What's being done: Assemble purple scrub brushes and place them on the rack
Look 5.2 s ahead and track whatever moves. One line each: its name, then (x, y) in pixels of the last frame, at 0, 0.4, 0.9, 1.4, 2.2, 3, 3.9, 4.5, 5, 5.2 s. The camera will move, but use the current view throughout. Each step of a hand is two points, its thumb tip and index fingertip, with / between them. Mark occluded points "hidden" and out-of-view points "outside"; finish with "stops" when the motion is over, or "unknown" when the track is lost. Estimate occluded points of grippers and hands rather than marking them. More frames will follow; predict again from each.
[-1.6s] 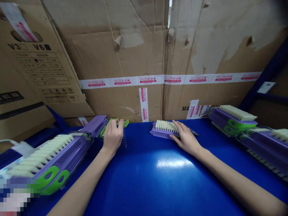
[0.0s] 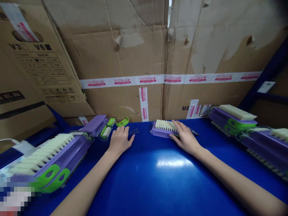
metal coil spring: (132, 134) (140, 133) (157, 144) (153, 152) (155, 142) (155, 142) (158, 138) stops
metal coil spring: (133, 131) (141, 131) (152, 144) (146, 132) (132, 135) (129, 133) (120, 132) stops
green slotted plastic plate: (104, 131) (104, 131) (104, 131) (104, 131) (104, 131) (104, 131) (104, 131) (104, 131) (121, 135) (127, 136)
left hand: (132, 134)/(128, 128) (137, 136)/(138, 131) (155, 149)/(153, 143) (150, 136)/(147, 135) (146, 137)/(141, 128) (145, 133)/(142, 134) (131, 129)/(128, 132) (123, 131)/(117, 131) (104, 130)/(105, 128) (109, 126)/(110, 123)
right hand: (171, 134)/(171, 120) (169, 137)/(167, 124) (158, 147)/(157, 131) (155, 152)/(153, 138) (162, 146)/(157, 138) (162, 148)/(156, 139) (164, 145)/(159, 137) stops

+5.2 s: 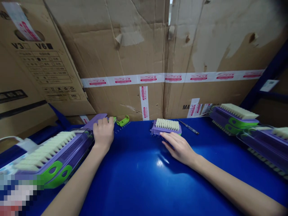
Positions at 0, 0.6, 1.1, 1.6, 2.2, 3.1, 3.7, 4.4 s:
metal coil spring: (159, 136) (159, 137) (159, 139) (159, 139) stops
green slotted plastic plate: (127, 134) (146, 138) (149, 137) (148, 138) (147, 138) (147, 138) (142, 159) (142, 159)
left hand: (110, 124)/(111, 122) (143, 137)/(145, 133) (149, 141)/(148, 129) (150, 143)/(150, 131) (151, 142)/(149, 131) (153, 145)/(150, 131) (152, 145)/(151, 136) (153, 145)/(148, 139)

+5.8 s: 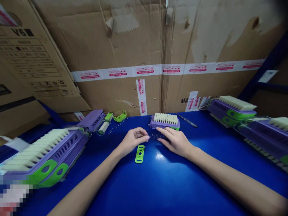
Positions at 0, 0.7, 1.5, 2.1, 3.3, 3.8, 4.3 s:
metal coil spring: (156, 136) (156, 136) (156, 137) (155, 135) (172, 133) stops
green slotted plastic plate: (140, 154) (140, 154) (140, 154) (140, 154) (142, 153) (139, 151) (147, 145)
left hand: (150, 138)/(147, 137) (150, 138)/(147, 133) (150, 137)/(148, 134) (150, 138)/(147, 134) (154, 153)/(147, 146) (146, 152)/(144, 143) (150, 139)/(145, 140)
right hand: (159, 140)/(156, 129) (160, 140)/(156, 129) (159, 141)/(155, 130) (158, 140)/(156, 128) (162, 127)/(158, 133) (161, 129)/(159, 133) (162, 130)/(159, 129)

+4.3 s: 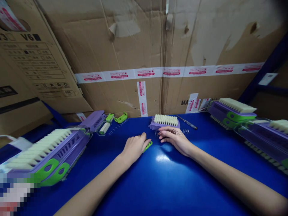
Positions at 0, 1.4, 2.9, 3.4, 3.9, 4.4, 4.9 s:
metal coil spring: (172, 132) (169, 132) (170, 135) stops
green slotted plastic plate: (147, 146) (150, 133) (152, 134) (152, 135) (153, 136) (153, 138) (155, 138)
left hand: (150, 140)/(145, 141) (153, 128)/(153, 124) (156, 134)/(153, 127) (153, 135)/(153, 127) (156, 133)/(154, 129) (156, 135)/(155, 130) (158, 134)/(157, 128)
right hand: (162, 131)/(159, 130) (155, 133)/(155, 129) (157, 137)/(155, 133) stops

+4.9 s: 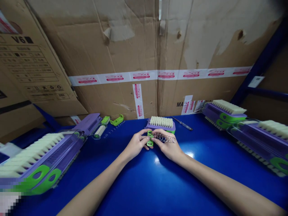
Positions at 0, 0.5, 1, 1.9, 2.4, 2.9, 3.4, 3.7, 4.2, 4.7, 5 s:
metal coil spring: (164, 138) (164, 138) (148, 131) (155, 131) (156, 134) (153, 130) (150, 129) (154, 131) (154, 134) stops
left hand: (153, 137)/(152, 131) (154, 140)/(153, 131) (154, 141)/(153, 132) (155, 143)/(155, 133) (155, 142)/(156, 134) (156, 140)/(154, 133) (156, 139)/(152, 133) (155, 139)/(154, 132) (155, 144)/(153, 131) stops
right hand: (153, 138)/(151, 134) (153, 138)/(152, 134) (154, 140)/(151, 137) (154, 142)/(151, 138) (155, 141)/(150, 136) (154, 141)/(150, 135) (152, 141)/(150, 136) (153, 141)/(151, 139) (153, 142)/(152, 140) (153, 142)/(152, 139) (154, 142)/(153, 137)

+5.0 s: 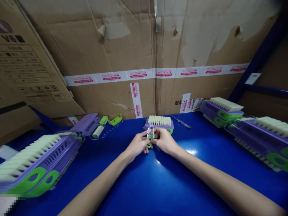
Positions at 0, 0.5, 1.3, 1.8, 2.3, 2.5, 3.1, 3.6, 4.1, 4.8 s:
metal coil spring: (151, 132) (153, 137) (156, 135) (163, 138) (166, 133) (163, 131) (164, 128) (163, 130) (164, 130) (162, 133)
green slotted plastic plate: (150, 140) (151, 141) (147, 136) (147, 134) (146, 135) (146, 135) (145, 133) (147, 135) stops
left hand: (153, 141)/(155, 132) (152, 147)/(155, 133) (153, 145)/(149, 128) (149, 141)/(147, 129) (148, 138)/(150, 130) (146, 138)/(146, 128) (148, 139)/(143, 127) (152, 142)/(149, 126) (150, 138)/(148, 125) (149, 136)/(149, 128)
right hand: (152, 141)/(151, 136) (153, 142)/(151, 137) (150, 139)/(147, 133) (150, 136)/(149, 132) (150, 133)/(153, 133) (149, 134)/(151, 132) (151, 133)/(153, 130) (150, 136)/(152, 130) (150, 136)/(152, 130) (148, 138)/(150, 133)

